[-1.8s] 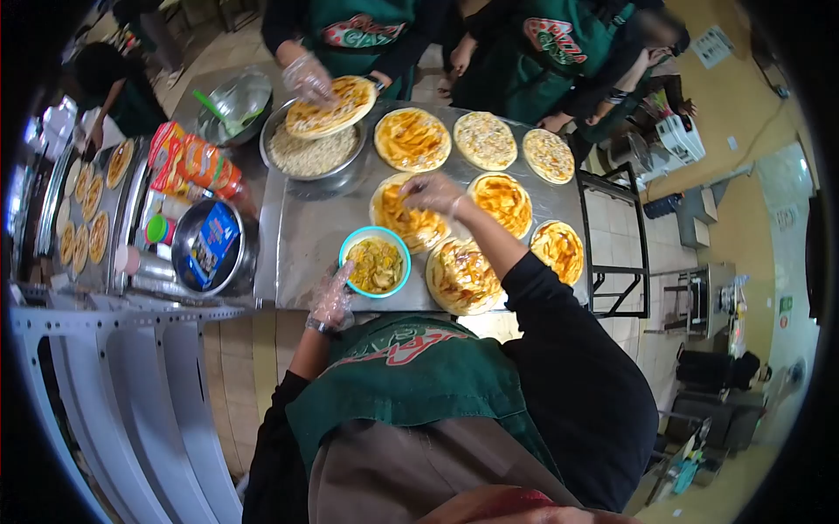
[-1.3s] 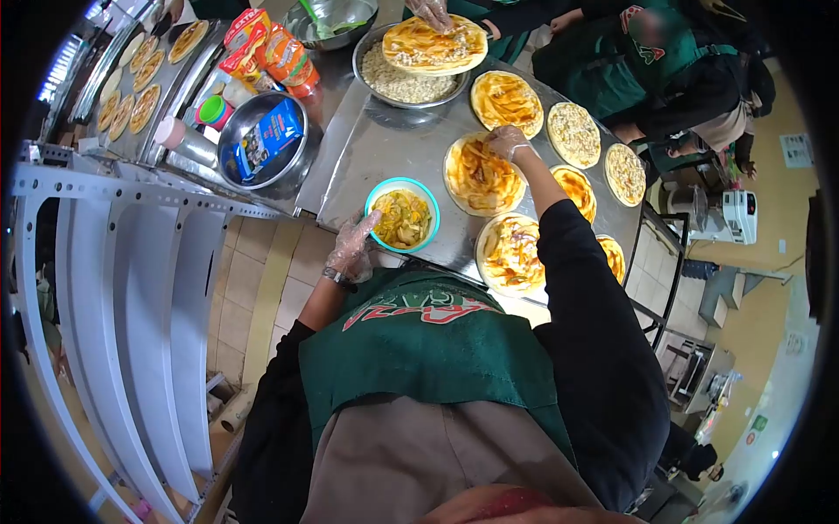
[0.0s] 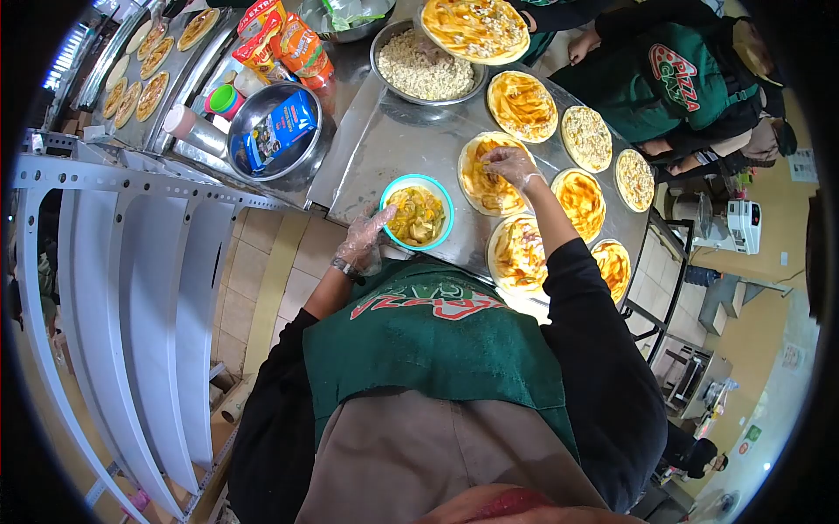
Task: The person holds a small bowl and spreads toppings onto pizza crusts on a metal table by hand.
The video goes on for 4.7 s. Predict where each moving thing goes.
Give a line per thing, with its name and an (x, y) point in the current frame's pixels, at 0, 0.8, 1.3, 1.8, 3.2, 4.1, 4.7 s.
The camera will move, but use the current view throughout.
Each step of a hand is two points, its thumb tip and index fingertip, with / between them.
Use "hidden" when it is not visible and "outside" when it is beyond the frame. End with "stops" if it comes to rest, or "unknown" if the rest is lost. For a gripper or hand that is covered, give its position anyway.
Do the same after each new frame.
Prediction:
small teal bowl of toppings: (417, 212) (429, 220) (437, 222) (436, 211) (434, 204) (446, 205) (445, 209)
left hand: (389, 207)/(390, 203) (407, 216)/(407, 211) (416, 218)/(412, 207) (415, 206)/(409, 199) (418, 202)/(406, 192) (429, 200)/(422, 188) (428, 202)/(421, 193)
right hand: (485, 171)/(483, 163) (528, 196)/(531, 192) (522, 158)/(518, 154) (495, 174)/(491, 165) (478, 174)/(474, 167) (461, 196)/(457, 189) (445, 218)/(440, 211)

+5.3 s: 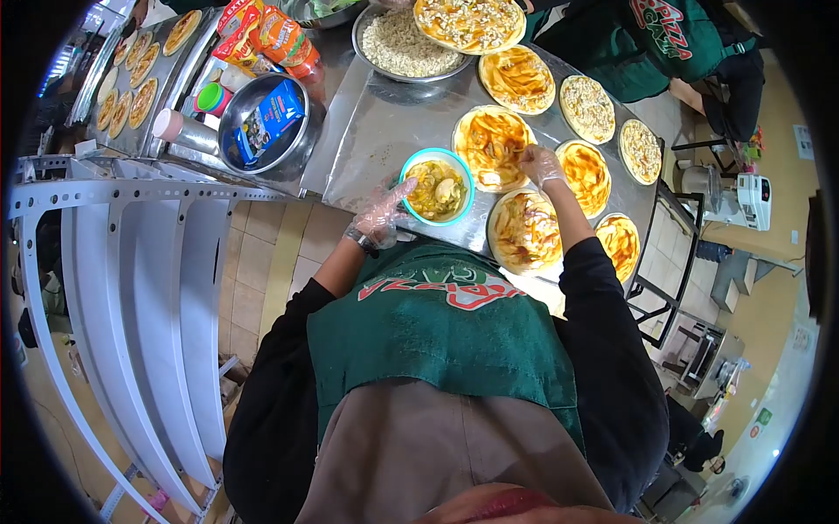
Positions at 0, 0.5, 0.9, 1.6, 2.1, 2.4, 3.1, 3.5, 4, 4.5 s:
small teal bowl of toppings: (437, 186) (434, 185) (447, 189) (445, 201) (430, 194) (422, 195) (444, 203) (454, 206) (458, 196) (565, 106)
left hand: (413, 182)/(408, 174) (411, 180)/(406, 174) (431, 185)/(422, 170) (428, 195)/(422, 184) (411, 190)/(406, 180) (400, 195)/(397, 184) (424, 199)/(419, 187) (433, 201)/(434, 191) (439, 189)/(443, 188) (559, 97)/(555, 100)
right hand: (524, 163)/(524, 163) (516, 157)/(513, 151) (459, 199)/(457, 195) (456, 192)/(451, 187) (511, 113)/(512, 108) (523, 131)/(529, 128) (530, 148)/(530, 145) (446, 226)/(439, 219) (462, 216)/(463, 212) (593, 234)/(595, 226)

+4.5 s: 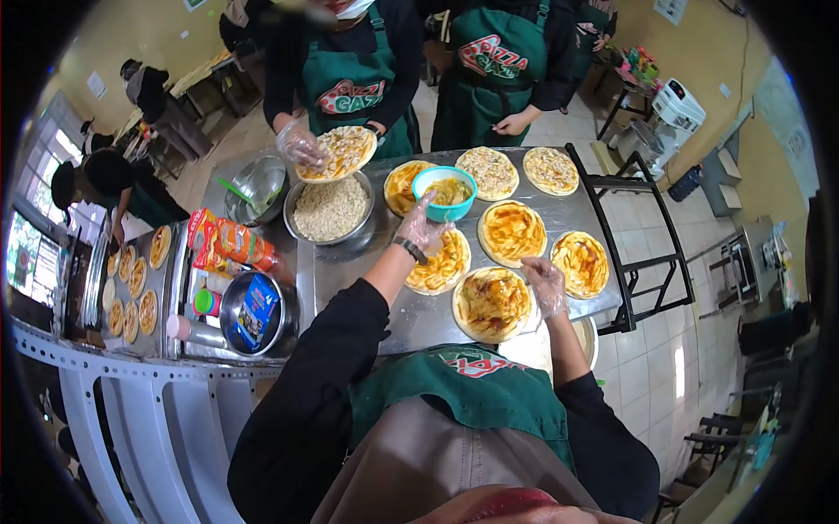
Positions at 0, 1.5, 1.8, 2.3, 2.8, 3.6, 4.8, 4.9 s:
small teal bowl of toppings: (444, 193) (397, 296) (379, 315) (375, 316) (366, 316) (350, 331) (437, 309) (456, 309)
left hand: (432, 190)/(438, 192) (378, 299)/(375, 291) (364, 319)/(360, 306) (356, 320)/(355, 313) (346, 322)/(348, 315) (332, 335)/(336, 322) (421, 311)/(420, 299) (439, 307)/(439, 296)
right hand: (525, 268)/(524, 262) (400, 311)/(398, 303) (375, 327)/(378, 321) (390, 299)/(390, 296) (430, 279)/(431, 277) (418, 277)/(417, 274) (443, 332)/(435, 326) (454, 322)/(449, 316)

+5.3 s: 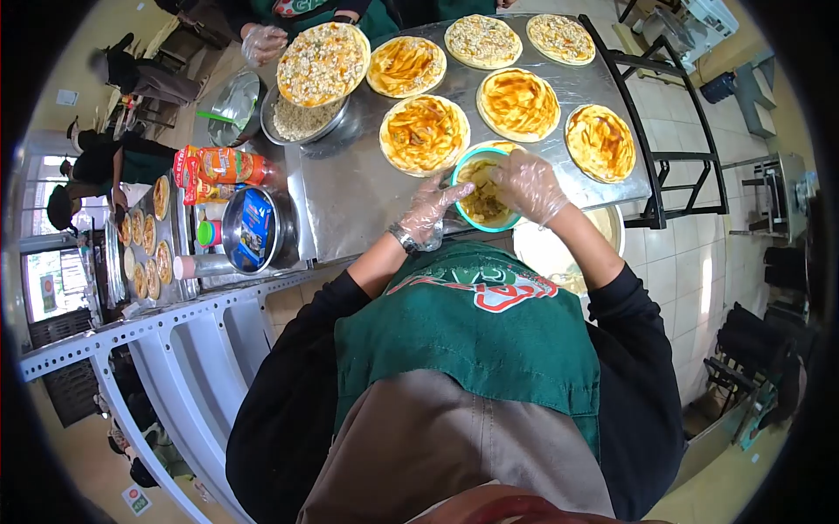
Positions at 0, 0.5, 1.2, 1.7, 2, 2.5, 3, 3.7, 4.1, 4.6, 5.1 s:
small teal bowl of toppings: (489, 189) (498, 182) (477, 151) (475, 160) (488, 173) (485, 162) (459, 141) (478, 134) (457, 160) (438, 257) (393, 346)
left hand: (470, 186)/(464, 171) (484, 185)/(468, 165) (459, 151)/(448, 139) (454, 158)/(448, 152) (466, 170)/(463, 161) (463, 158)/(459, 154) (436, 137)/(432, 139) (454, 127)/(458, 130) (422, 161)/(435, 155) (407, 261)/(420, 243) (368, 357)/(375, 334)
right hand: (506, 184)/(498, 173) (508, 178)/(516, 170) (481, 139)/(477, 127) (487, 151)/(482, 143) (489, 177)/(490, 170) (509, 137)/(508, 132) (524, 96)/(524, 92) (539, 100)/(538, 99) (542, 55)/(537, 50) (439, 276)/(425, 256) (393, 352)/(390, 344)

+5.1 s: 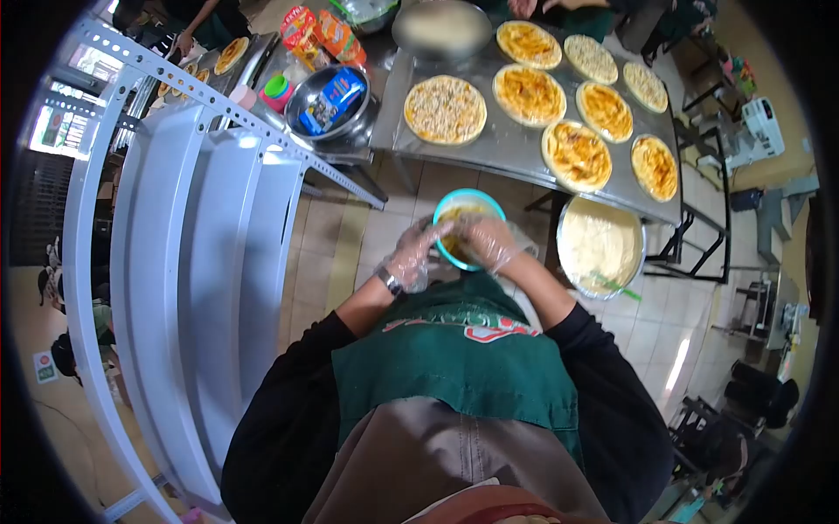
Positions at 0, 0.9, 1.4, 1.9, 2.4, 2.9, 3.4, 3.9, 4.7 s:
small teal bowl of toppings: (469, 229) (552, 114) (551, 82) (509, 55) (501, 47) (513, 46) (517, 47) (515, 43) (504, 47)
left hand: (447, 224)/(447, 217) (539, 105)/(530, 103) (539, 69)/(531, 77) (496, 44)/(487, 55) (486, 34)/(478, 52) (502, 36)/(492, 46) (506, 38)/(498, 47) (502, 32)/(499, 44) (492, 39)/(484, 49)
right hand: (461, 241)/(458, 233) (547, 122)/(541, 116) (557, 73)/(556, 71) (534, 29)/(533, 30) (534, 38)/(535, 38) (520, 41)/(515, 38) (526, 48)/(520, 43) (517, 52)/(509, 46) (526, 27)/(529, 29)

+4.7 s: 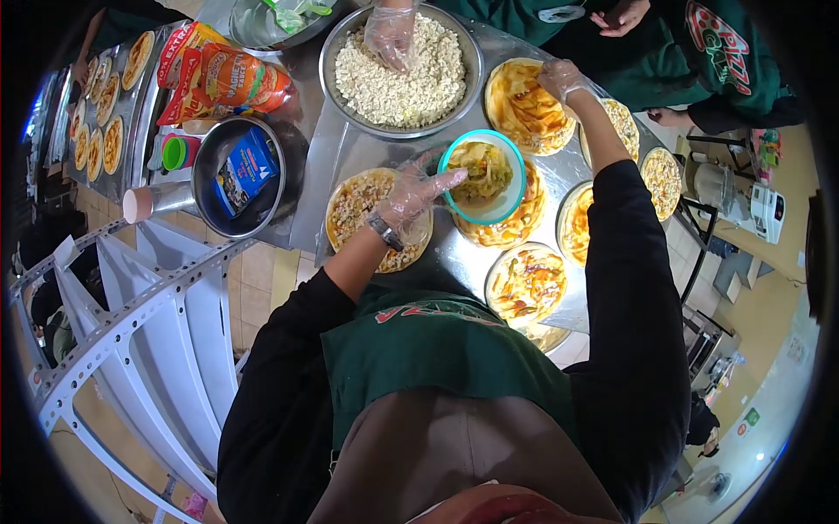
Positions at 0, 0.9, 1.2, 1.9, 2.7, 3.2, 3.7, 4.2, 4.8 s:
small teal bowl of toppings: (482, 177) (484, 195) (484, 197) (490, 198) (500, 230) (486, 196) (472, 191) (483, 216) (507, 255)
left hand: (464, 175)/(451, 154) (466, 194)/(452, 170) (466, 196)/(452, 172) (470, 196)/(454, 173) (481, 233)/(477, 200) (465, 196)/(455, 171) (450, 192)/(439, 168) (461, 215)/(454, 189) (490, 258)/(482, 221)
right hand: (541, 78)/(545, 77) (543, 85)/(544, 71) (539, 84)/(540, 74) (560, 99)/(558, 94) (507, 234)/(509, 227) (528, 174)/(523, 164) (518, 104)/(510, 99) (521, 195)/(512, 186) (517, 256)/(515, 249)

